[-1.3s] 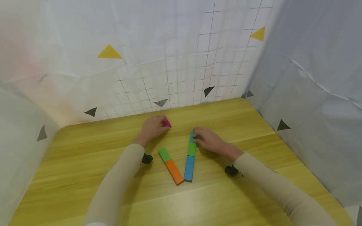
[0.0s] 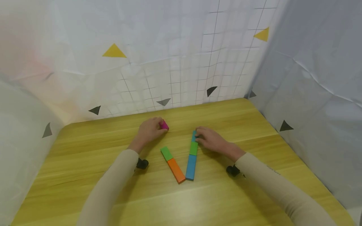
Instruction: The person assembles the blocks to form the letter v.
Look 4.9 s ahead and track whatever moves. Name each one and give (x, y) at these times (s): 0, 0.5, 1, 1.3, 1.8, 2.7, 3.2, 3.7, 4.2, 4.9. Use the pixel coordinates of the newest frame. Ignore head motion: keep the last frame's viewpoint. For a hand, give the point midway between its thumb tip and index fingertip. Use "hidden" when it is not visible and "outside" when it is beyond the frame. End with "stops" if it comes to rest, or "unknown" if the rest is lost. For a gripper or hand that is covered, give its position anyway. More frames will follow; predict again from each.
magenta triangular block: (164, 126) (162, 126) (161, 129) (160, 131) (160, 134) (160, 140) stops
left hand: (169, 129) (167, 130) (165, 133) (165, 135) (165, 138) (165, 144) stops

